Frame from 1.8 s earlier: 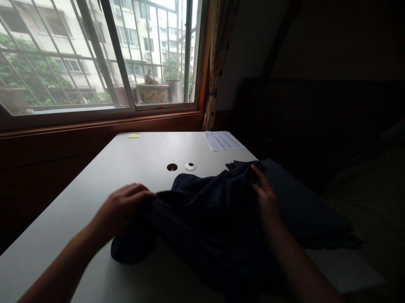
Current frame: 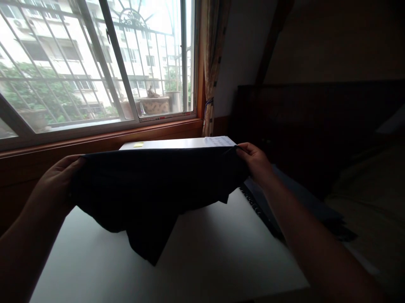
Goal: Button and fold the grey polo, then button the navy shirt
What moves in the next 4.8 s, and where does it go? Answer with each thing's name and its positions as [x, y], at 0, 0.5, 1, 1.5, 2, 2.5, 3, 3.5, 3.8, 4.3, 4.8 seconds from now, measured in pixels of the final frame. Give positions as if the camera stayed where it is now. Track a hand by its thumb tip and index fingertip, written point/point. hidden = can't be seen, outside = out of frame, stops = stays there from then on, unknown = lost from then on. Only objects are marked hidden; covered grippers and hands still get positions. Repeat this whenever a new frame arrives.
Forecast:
navy short-sleeved shirt: [158, 183] [164, 180] [160, 182] [199, 190] [211, 198] [201, 200] [206, 212] [189, 223] [186, 238] [144, 237] [169, 239]
left hand: [89, 163]/[90, 157] [117, 138]/[117, 129] [202, 179]/[210, 169] [137, 206]/[139, 190] [124, 174]/[125, 174] unknown
right hand: [235, 150]/[235, 149] [240, 158]/[239, 152] unknown

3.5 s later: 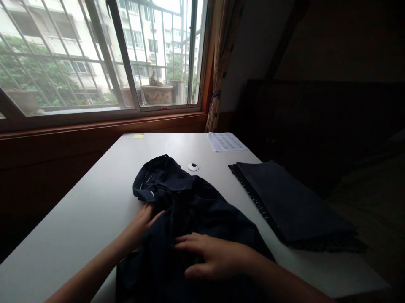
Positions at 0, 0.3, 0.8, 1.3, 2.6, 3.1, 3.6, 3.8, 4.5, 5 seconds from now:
navy short-sleeved shirt: [193, 226] [189, 241] [143, 238] [170, 240] [160, 230] [160, 231] [170, 235] [170, 236] [168, 222] [169, 213]
left hand: [163, 212]/[162, 199] [146, 208]/[147, 201] [65, 163]/[59, 153] [139, 205]/[141, 176] [104, 195]/[100, 185] unknown
right hand: [191, 283]/[173, 251] [198, 196]/[194, 181] [191, 178]/[190, 183] [219, 173]/[217, 172] [199, 183]/[201, 184] [222, 245]/[216, 245] [234, 243]/[229, 245] [201, 190]/[202, 193] [188, 171]/[188, 169] [189, 168]/[187, 167]

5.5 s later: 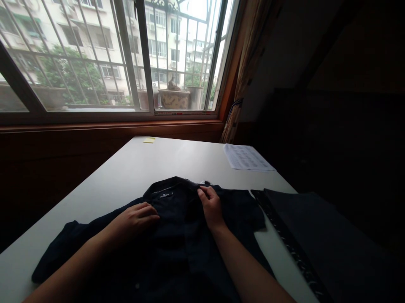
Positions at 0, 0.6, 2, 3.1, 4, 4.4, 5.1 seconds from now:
navy short-sleeved shirt: [170, 254] [167, 257] [167, 258] [165, 259] [163, 263] [163, 266] [163, 267]
left hand: [152, 222]/[161, 220] [153, 222]/[160, 221] [147, 214]/[159, 211] [153, 205]/[153, 204] [160, 225]/[166, 220] [160, 225]/[165, 226] [158, 229]/[167, 227]
right hand: [200, 189]/[197, 189] [199, 190]/[196, 189] [198, 190]/[196, 189] [184, 197]/[181, 198] [173, 207]/[173, 207] stops

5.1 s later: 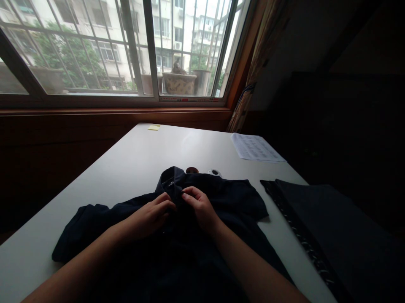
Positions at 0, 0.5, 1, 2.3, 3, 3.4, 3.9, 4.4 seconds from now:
navy short-sleeved shirt: [174, 251] [174, 251] [172, 250] [169, 259] stops
left hand: [168, 215]/[176, 213] [168, 216]/[174, 215] [168, 206]/[169, 206] [171, 214]/[170, 210] [170, 212]/[175, 209] [169, 209]/[173, 208] [170, 211]/[173, 211] [170, 212]/[172, 212]
right hand: [183, 194]/[182, 195] [187, 190]/[185, 190] [186, 193]/[181, 195] [177, 206]/[175, 203] [178, 205]/[176, 204] [179, 206]/[177, 201] [178, 207]/[175, 205] [175, 209]/[171, 206]

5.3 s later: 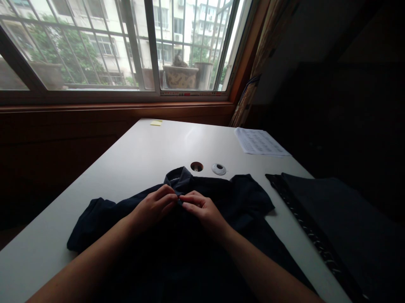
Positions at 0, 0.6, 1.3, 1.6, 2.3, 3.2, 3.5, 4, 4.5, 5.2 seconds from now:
left hand: [174, 203]/[179, 201] [174, 201]/[177, 199] [175, 202]/[179, 200] [175, 202]/[179, 200] [171, 202]/[179, 200] [171, 201]/[176, 200] [174, 199]/[177, 190] [175, 198]/[176, 188] [175, 200]/[178, 199] [176, 206]/[177, 207]
right hand: [183, 204]/[178, 200] [181, 207]/[179, 197] [182, 206]/[180, 200] [183, 207]/[180, 200] [182, 212]/[178, 200] [184, 208]/[182, 201] [187, 207]/[183, 201] [191, 207]/[187, 206] [194, 199]/[184, 190] [191, 210]/[179, 198]

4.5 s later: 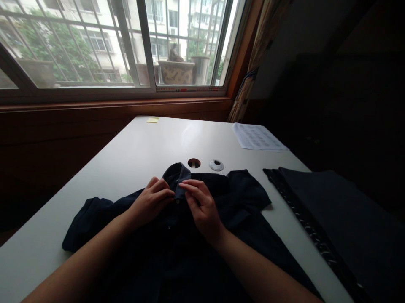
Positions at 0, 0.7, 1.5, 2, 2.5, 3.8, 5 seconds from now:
right hand: [190, 195]/[180, 187] [188, 207]/[176, 195] [180, 200]/[180, 196] [179, 203]/[179, 199] [180, 201]/[181, 194] [182, 198]/[179, 198] [185, 198]/[180, 197]

